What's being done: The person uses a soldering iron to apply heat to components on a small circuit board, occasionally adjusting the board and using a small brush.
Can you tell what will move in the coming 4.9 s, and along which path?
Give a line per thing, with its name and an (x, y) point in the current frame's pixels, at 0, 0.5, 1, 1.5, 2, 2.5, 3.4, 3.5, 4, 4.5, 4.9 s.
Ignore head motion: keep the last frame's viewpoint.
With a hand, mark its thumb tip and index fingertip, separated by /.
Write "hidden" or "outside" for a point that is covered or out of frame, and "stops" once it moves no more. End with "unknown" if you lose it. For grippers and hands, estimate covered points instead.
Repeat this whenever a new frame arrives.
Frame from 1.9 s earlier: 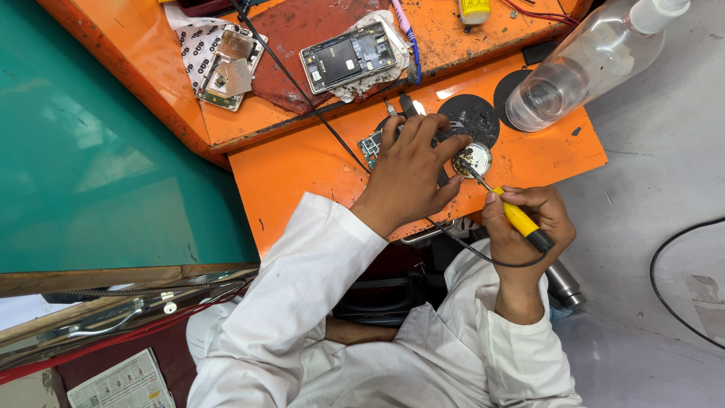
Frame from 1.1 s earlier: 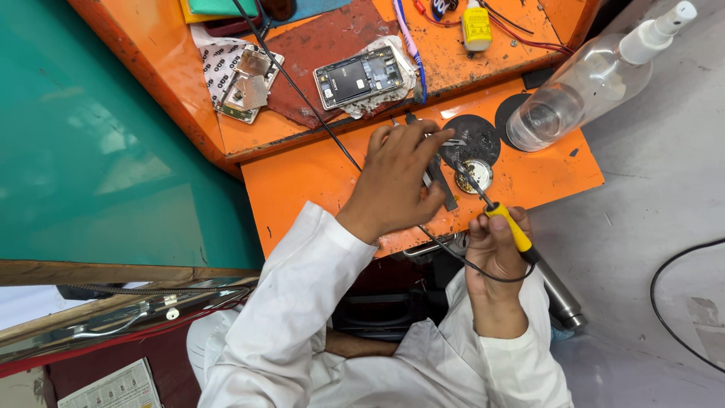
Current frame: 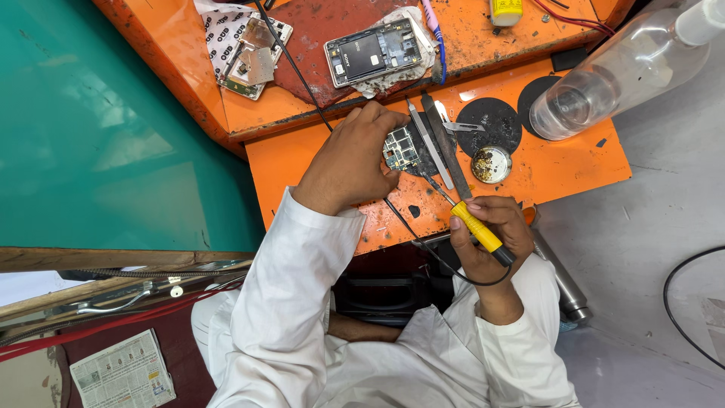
left hand: (395, 178)/(403, 117) (396, 177)/(401, 120) (397, 180)/(403, 121) (395, 171)/(397, 116) (405, 186)/(414, 131) stops

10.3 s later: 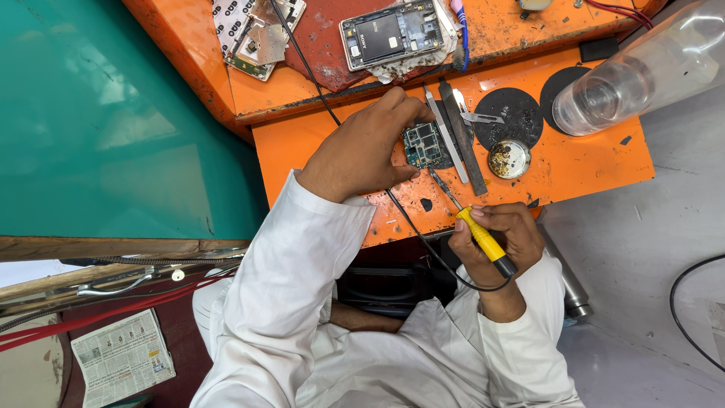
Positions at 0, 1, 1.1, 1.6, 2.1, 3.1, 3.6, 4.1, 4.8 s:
yellow-handled soldering iron: (469, 218) (534, 212) (532, 209) (535, 208) (532, 208) (469, 217) (467, 217) (467, 218) (461, 220)
right hand: (460, 218)/(478, 215) (528, 205)/(544, 209) (527, 201)/(541, 205) (528, 201)/(543, 205) (523, 199)/(538, 205) (461, 217)/(474, 215) (458, 219)/(472, 215) (456, 219)/(471, 215) (450, 228)/(459, 221)

